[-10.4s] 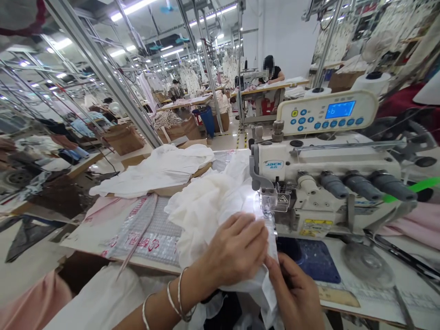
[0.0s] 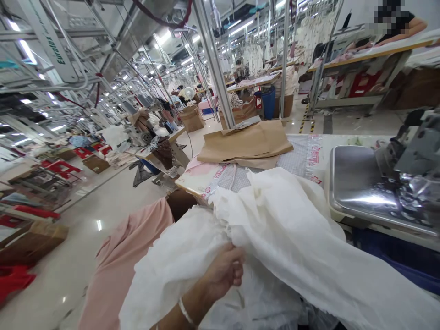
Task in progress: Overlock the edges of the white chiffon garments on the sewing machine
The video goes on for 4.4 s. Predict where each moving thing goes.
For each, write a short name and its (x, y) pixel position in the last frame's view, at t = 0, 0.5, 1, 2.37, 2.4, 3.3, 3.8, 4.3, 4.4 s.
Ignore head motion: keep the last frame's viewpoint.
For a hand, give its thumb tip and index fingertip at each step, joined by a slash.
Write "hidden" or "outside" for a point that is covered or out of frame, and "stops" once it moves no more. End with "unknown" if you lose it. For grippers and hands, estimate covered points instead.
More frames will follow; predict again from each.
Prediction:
white chiffon garment: (296, 234) (303, 234) (314, 235) (299, 215) (299, 214) (294, 214) (292, 211) (296, 212) (296, 212)

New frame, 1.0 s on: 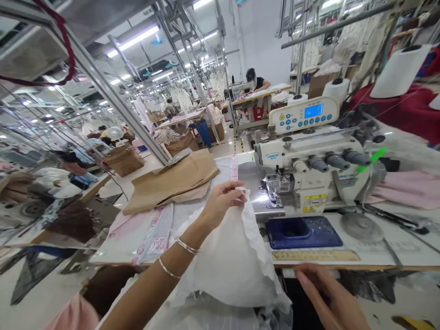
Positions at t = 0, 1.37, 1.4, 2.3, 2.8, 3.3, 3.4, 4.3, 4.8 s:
white chiffon garment: (227, 261) (217, 245) (217, 244) (214, 246) (212, 244) (215, 243) (216, 243) (219, 243) (229, 255)
left hand: (245, 193)/(245, 188) (260, 205)/(260, 199) (260, 204)/(260, 199) (259, 205)/(263, 199) (261, 212)/(269, 207) (267, 215)/(272, 210) (266, 214)/(270, 209) (259, 203)/(266, 194) (243, 216)/(235, 228)
right hand: (290, 267)/(288, 261) (266, 227)/(265, 224) (266, 224)/(265, 223) (276, 219)/(275, 218) (273, 224)/(271, 205) (282, 223)/(278, 201) (283, 222)/(279, 200) (283, 222)/(285, 214) (284, 232)/(281, 236)

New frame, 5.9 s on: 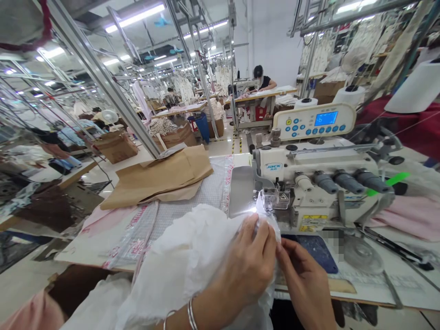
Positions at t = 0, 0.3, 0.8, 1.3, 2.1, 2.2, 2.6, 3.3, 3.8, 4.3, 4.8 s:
white chiffon garment: (203, 261) (204, 262) (204, 259) (211, 259) (209, 257) (209, 256) (210, 253) (214, 243) (216, 243) (215, 244) (221, 251)
left hand: (268, 245)/(272, 227) (270, 243)/(275, 225) (268, 238)/(273, 220) (261, 234)/(270, 224) (259, 233)/(271, 223) (258, 236)/(269, 224) (260, 234)/(269, 224) (258, 230)/(271, 222) (260, 232)/(270, 227) (258, 226)/(269, 227) (207, 211)/(205, 216)
right hand: (277, 247)/(272, 245) (275, 261)/(270, 258) (275, 257)/(273, 255) (275, 255)/(271, 255) (275, 256)/(269, 256) (275, 256)/(269, 256) (274, 257)/(267, 256) (276, 255)/(267, 258) (273, 255)/(265, 259) (272, 252)/(266, 261) (272, 272)/(266, 281)

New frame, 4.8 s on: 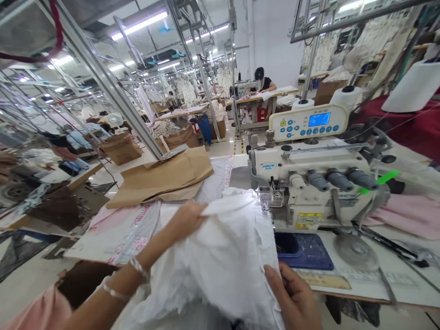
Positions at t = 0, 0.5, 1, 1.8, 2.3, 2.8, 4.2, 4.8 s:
white chiffon garment: (220, 247) (214, 229) (215, 225) (213, 223) (218, 239) (225, 246) (215, 228) (215, 230)
left hand: (207, 209)/(206, 214) (269, 242)/(273, 238) (260, 231)/(269, 230) (238, 218)/(247, 206) (179, 193)/(185, 190) (218, 189)/(224, 186) (263, 231)/(270, 226) (247, 220)/(262, 219)
right hand: (268, 267)/(263, 276) (273, 267)/(270, 285) (271, 264)/(267, 275) (264, 271)/(256, 261) unknown

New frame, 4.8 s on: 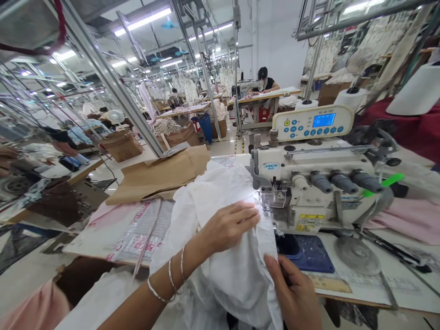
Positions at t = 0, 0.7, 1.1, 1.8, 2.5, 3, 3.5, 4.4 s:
left hand: (247, 220)/(262, 220) (260, 233)/(268, 225) (256, 228)/(264, 224) (214, 192)/(224, 186) (252, 206)/(253, 212) (265, 239)/(273, 229) (262, 229)/(269, 225) (258, 218)/(265, 219)
right hand: (265, 260)/(266, 278) (265, 257)/(266, 274) (267, 254)/(266, 271) (264, 251)/(262, 263) (266, 253)/(262, 258) (266, 256)/(264, 259) (267, 251)/(265, 259) (266, 249)/(264, 252)

